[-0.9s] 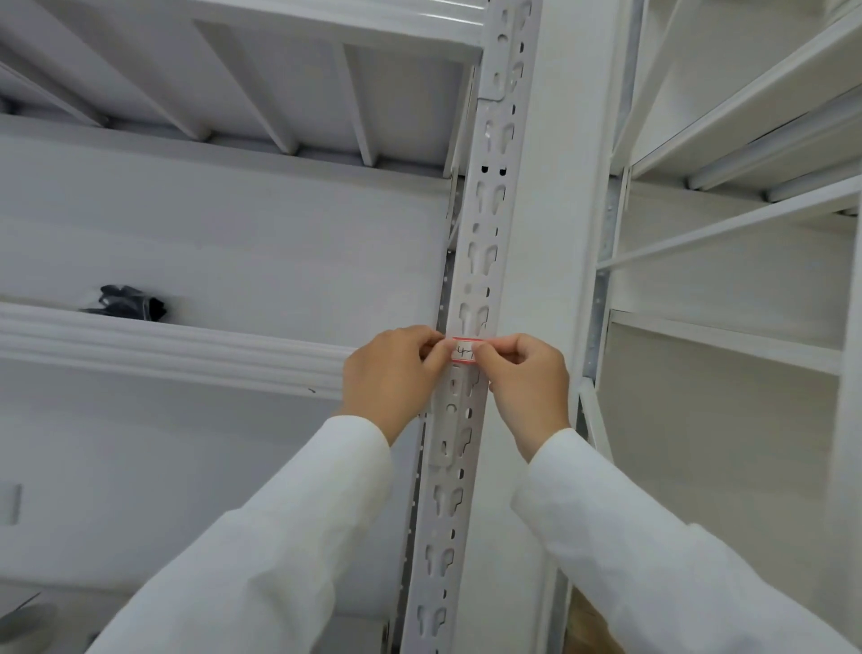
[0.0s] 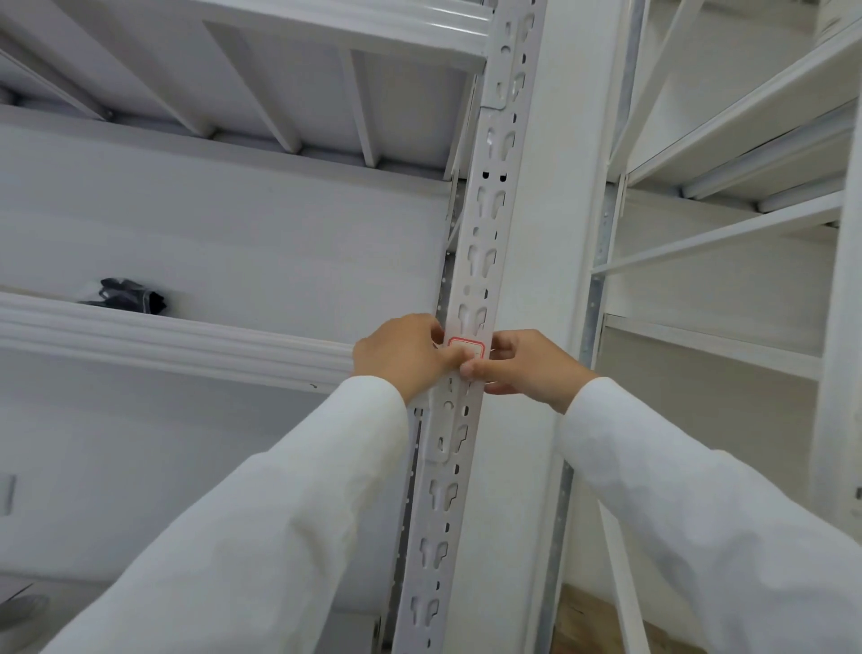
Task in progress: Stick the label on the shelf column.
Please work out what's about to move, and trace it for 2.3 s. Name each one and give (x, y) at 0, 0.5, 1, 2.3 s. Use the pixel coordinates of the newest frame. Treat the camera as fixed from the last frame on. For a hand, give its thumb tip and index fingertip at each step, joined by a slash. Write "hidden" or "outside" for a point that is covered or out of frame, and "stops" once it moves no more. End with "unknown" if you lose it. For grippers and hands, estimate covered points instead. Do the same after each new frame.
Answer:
left hand: (466, 340)/(441, 341) (461, 326)/(437, 349) (425, 347)/(446, 355) (435, 374)/(450, 336)
right hand: (459, 367)/(457, 351) (469, 328)/(461, 355) (445, 356)/(459, 359) (454, 359)/(457, 369)

